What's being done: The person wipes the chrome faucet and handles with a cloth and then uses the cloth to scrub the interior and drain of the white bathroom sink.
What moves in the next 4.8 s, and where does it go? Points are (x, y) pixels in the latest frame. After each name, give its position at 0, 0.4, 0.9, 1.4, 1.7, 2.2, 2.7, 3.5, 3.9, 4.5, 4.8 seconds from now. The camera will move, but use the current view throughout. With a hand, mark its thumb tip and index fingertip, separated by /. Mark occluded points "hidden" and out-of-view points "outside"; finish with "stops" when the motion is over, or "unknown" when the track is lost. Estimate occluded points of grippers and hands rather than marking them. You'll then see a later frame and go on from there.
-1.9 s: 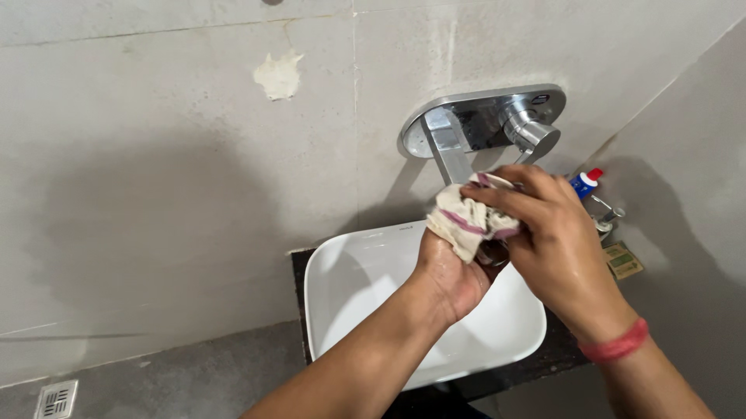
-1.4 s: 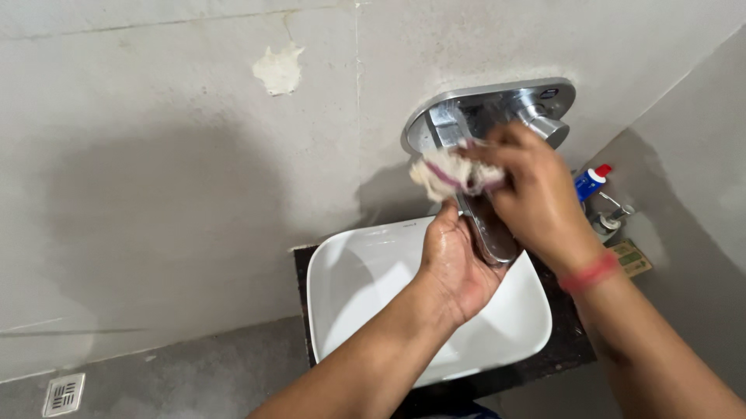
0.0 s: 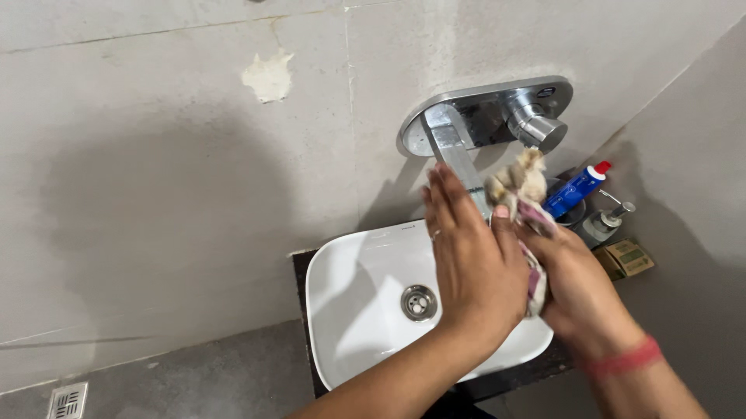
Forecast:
cream cloth with purple stripes: (525, 215) (448, 158) (523, 307) (489, 173) (505, 312) (511, 209) (507, 198) (448, 200) (430, 154) (426, 148) (494, 80)
left hand: (504, 210)/(438, 171) (528, 217)/(483, 153) (533, 222)/(479, 152) (515, 199)/(448, 149) (468, 209)/(513, 233) (477, 209)/(498, 252) (480, 217)/(498, 253) (463, 238)/(481, 250) (459, 218)/(487, 250) (435, 212)/(476, 232) (425, 199)/(473, 214)
right hand: (518, 231)/(500, 203) (477, 199)/(454, 179) (522, 260)/(491, 255) (496, 190)/(459, 189) (509, 268)/(488, 261) (514, 178)/(495, 174) (511, 170)/(489, 172) (461, 209)/(452, 183) (463, 167)/(447, 139) (455, 155)/(437, 126) (520, 99)/(508, 81)

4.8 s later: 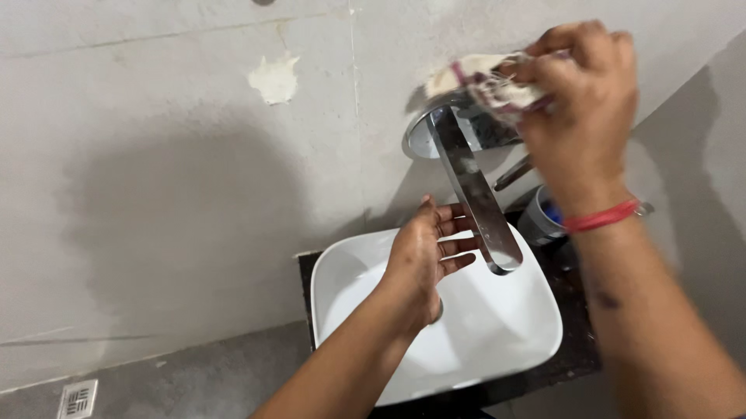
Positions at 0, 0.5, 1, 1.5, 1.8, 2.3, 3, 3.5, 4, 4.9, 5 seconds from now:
cream cloth with purple stripes: (492, 84) (557, 92) (569, 138) (505, 169) (465, 189) (411, 225) (327, 317) (332, 238) (425, 225) (455, 236) (459, 233)
left hand: (425, 200)/(472, 216) (429, 169)/(464, 186) (428, 169)/(458, 179) (428, 167)/(451, 171) (426, 173)/(448, 174) (394, 187)/(410, 188) (295, 271)/(330, 278) (314, 270)/(299, 268) (319, 270)/(308, 259) (325, 275)/(324, 239) (324, 277)/(322, 239)
right hand: (518, 102)/(505, 85) (565, 92)/(573, 72) (566, 136)/(569, 124) (510, 168)/(505, 161) (484, 177)/(469, 169) (400, 223)/(390, 221) (349, 338)/(314, 325) (345, 255)/(330, 234) (428, 231)/(427, 217) (462, 238)/(463, 208) (463, 244)/(472, 207)

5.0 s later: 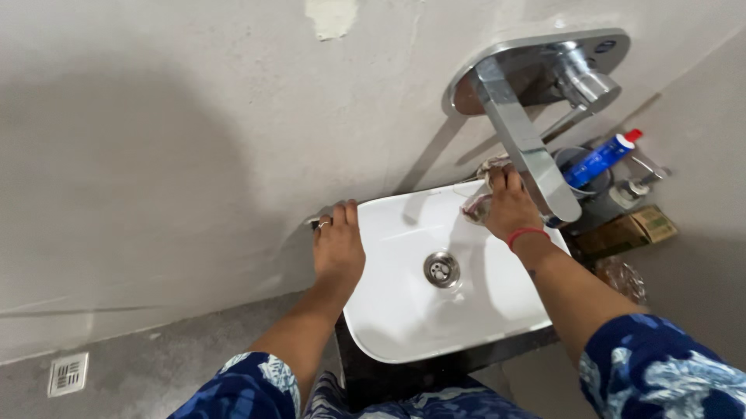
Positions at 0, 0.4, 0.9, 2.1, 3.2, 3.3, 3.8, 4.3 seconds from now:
cream cloth with purple stripes: (481, 196) (535, 233) (565, 310) (397, 304) (395, 303) (447, 297) (392, 306) (508, 266)
right hand: (486, 206)/(495, 169) (510, 237)/(546, 228) (484, 287)/(558, 298) (386, 323)/(396, 325) (396, 326)/(411, 322) (433, 304)/(448, 305) (394, 311)/(406, 308) (492, 277)/(504, 284)

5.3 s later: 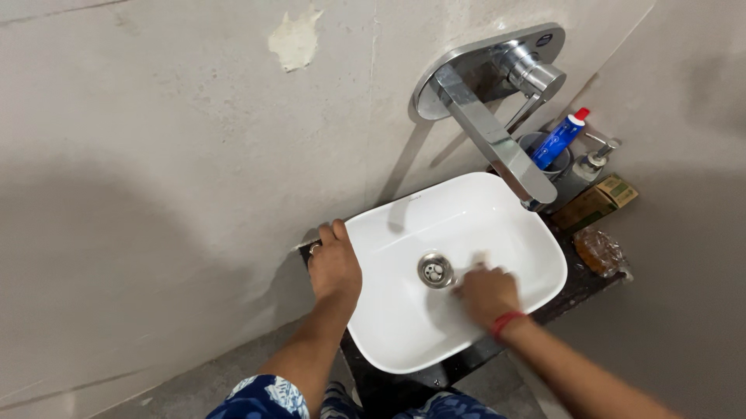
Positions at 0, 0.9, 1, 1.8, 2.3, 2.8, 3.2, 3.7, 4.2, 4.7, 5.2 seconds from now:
cream cloth with purple stripes: (476, 270) (457, 255) (455, 249) (449, 247) (476, 263) (504, 305) (478, 311) (398, 329) (483, 288) (496, 276) (486, 198)
left hand: (342, 252)/(333, 232) (344, 248)/(344, 203) (376, 252)/(377, 203) (419, 238)/(425, 214) (462, 249)/(474, 228) (417, 269)/(418, 248) (351, 277)/(336, 224) (345, 279)/(333, 222) stops
right hand: (456, 291)/(477, 293) (483, 266)/(458, 236) (487, 256)/(467, 223) (533, 252)/(527, 237) (496, 235)/(463, 238) (491, 260)/(522, 255) (470, 291)/(491, 284) (394, 350)/(389, 319) (465, 314)/(471, 305) (485, 307)/(488, 273) (488, 209)/(498, 176)

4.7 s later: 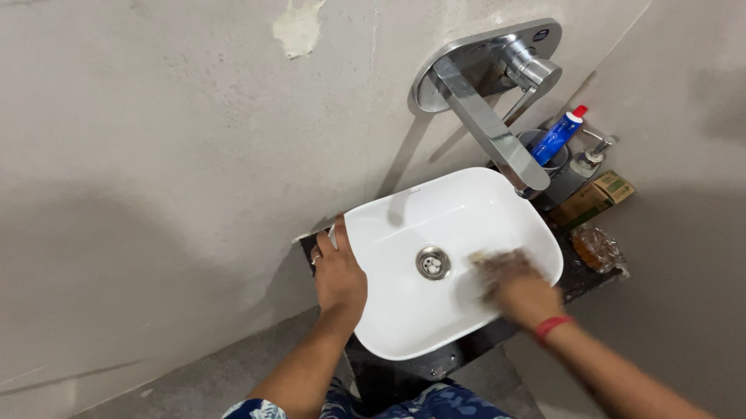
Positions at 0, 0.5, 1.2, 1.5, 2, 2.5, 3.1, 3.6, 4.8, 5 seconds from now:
cream cloth with purple stripes: (495, 270) (485, 193) (353, 205) (453, 193) (526, 239) (386, 330) (517, 267) (401, 318) (464, 309) (472, 296)
right hand: (484, 300)/(487, 267) (487, 204)/(498, 172) (370, 240)/(344, 219) (473, 194)/(460, 166) (525, 251)/(545, 239) (386, 345)/(408, 342) (533, 276)/(537, 258) (395, 351)/(403, 334) (522, 310)/(505, 298) (490, 343)/(486, 291)

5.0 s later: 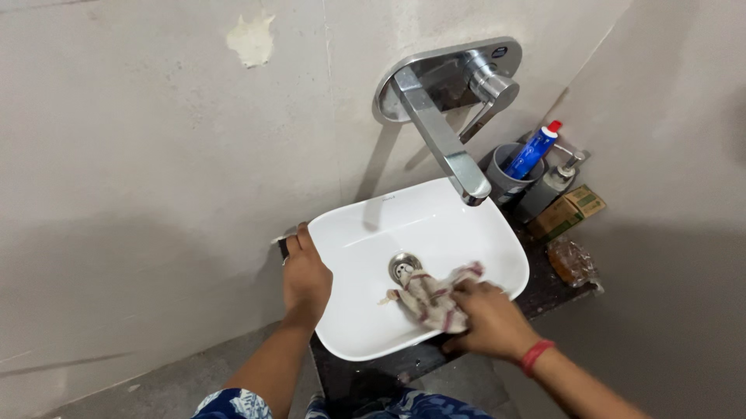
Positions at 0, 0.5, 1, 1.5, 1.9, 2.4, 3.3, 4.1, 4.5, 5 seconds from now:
cream cloth with purple stripes: (434, 299) (367, 327) (446, 343) (414, 356) (474, 284) (444, 303) (351, 287) (338, 246) (337, 276) (319, 296)
left hand: (312, 263)/(299, 227) (314, 261)/(305, 228) (314, 264)/(303, 228) (313, 262)/(305, 227) (316, 257)/(322, 223) (457, 328)/(446, 263) (361, 299)/(347, 261) (339, 251)/(313, 219) (333, 300)/(299, 265) (296, 293)/(285, 272)
right hand: (447, 344)/(448, 295) (396, 365)/(407, 347) (468, 329)/(447, 304) (439, 351)/(419, 319) (487, 324)/(466, 302) (437, 278)/(421, 284) (445, 294)/(449, 298) stops

